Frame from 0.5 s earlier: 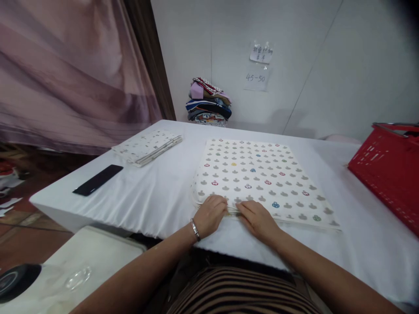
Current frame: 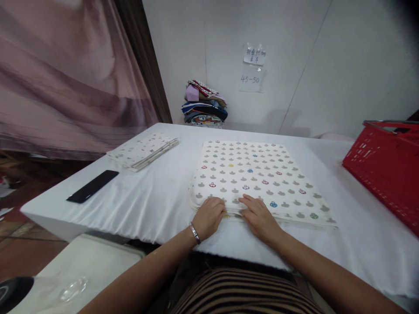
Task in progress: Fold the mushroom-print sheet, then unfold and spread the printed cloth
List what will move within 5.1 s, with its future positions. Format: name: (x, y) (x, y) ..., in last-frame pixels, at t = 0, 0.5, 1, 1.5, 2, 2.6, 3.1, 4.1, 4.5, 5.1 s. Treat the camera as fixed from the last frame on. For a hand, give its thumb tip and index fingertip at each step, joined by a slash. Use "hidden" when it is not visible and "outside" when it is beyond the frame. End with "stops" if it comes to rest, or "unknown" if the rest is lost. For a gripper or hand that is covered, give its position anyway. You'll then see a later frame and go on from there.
left hand: (224, 212)/(226, 214) (229, 214)/(229, 218) (230, 217)/(229, 220) (228, 215)/(229, 216) (228, 222)/(229, 218) (229, 219)/(229, 216) (228, 222)/(227, 219) (228, 213)/(228, 212) (226, 216)/(228, 214) (222, 205)/(229, 203)

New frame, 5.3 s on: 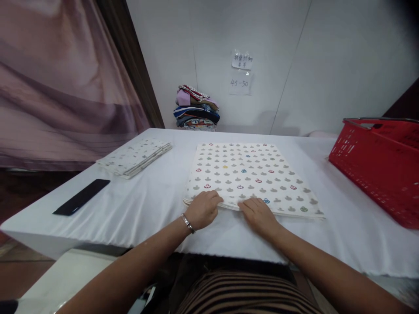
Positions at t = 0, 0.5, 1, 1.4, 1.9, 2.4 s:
white mushroom-print cloth: (247, 175) (248, 175) (241, 175) (239, 172) (239, 171) (240, 174)
left hand: (214, 208)/(223, 205) (225, 211)/(228, 211) (225, 206)/(232, 203) (227, 206)/(230, 203) (226, 204)/(231, 201) (225, 213)/(231, 214)
right hand: (244, 210)/(238, 207) (243, 211)/(237, 210) (256, 209)/(248, 202) (298, 209)/(288, 200) (312, 206)/(304, 204) (319, 211)/(309, 208)

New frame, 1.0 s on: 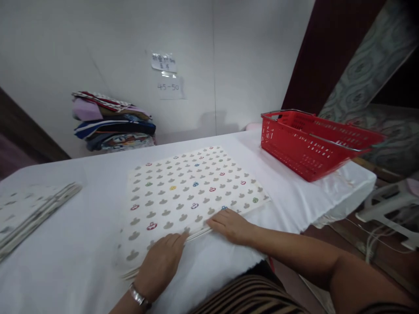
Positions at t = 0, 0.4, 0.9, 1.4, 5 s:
white mushroom-print cloth: (191, 197) (188, 193) (188, 192) (192, 194) (193, 185)
left hand: (179, 246)/(189, 236) (182, 245)/(186, 237) (181, 243)/(186, 235) (184, 253)/(191, 249) unknown
right hand: (216, 228)/(207, 224) (252, 207)/(242, 201) (261, 198)/(255, 198) (266, 200)/(259, 200) (107, 223)/(113, 207)

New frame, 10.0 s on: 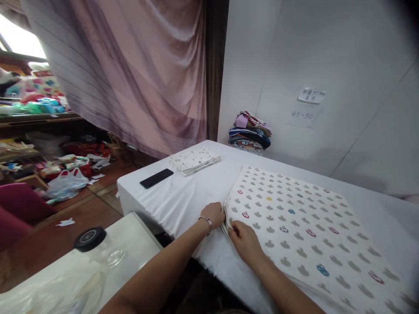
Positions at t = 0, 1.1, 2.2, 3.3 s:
left hand: (222, 214)/(221, 213) (224, 203)/(225, 204) (228, 197)/(228, 197) (234, 190)/(231, 190)
right hand: (232, 228)/(231, 233) (227, 231)/(226, 217) (227, 231)/(226, 221) (226, 232)/(224, 221)

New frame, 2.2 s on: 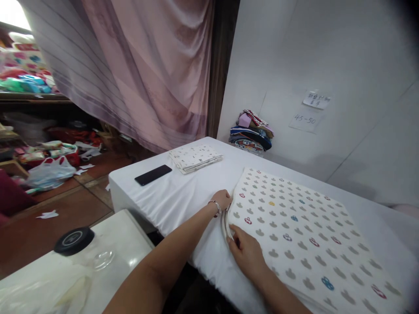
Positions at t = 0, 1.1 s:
left hand: (230, 200)/(229, 200) (236, 193)/(233, 192)

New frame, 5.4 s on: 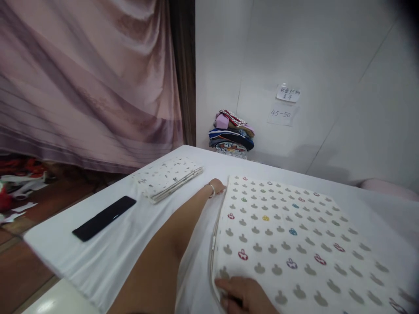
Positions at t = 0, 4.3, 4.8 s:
white mushroom-print cloth: (293, 242) (280, 235) (280, 236)
right hand: (223, 302)/(212, 287) outside outside

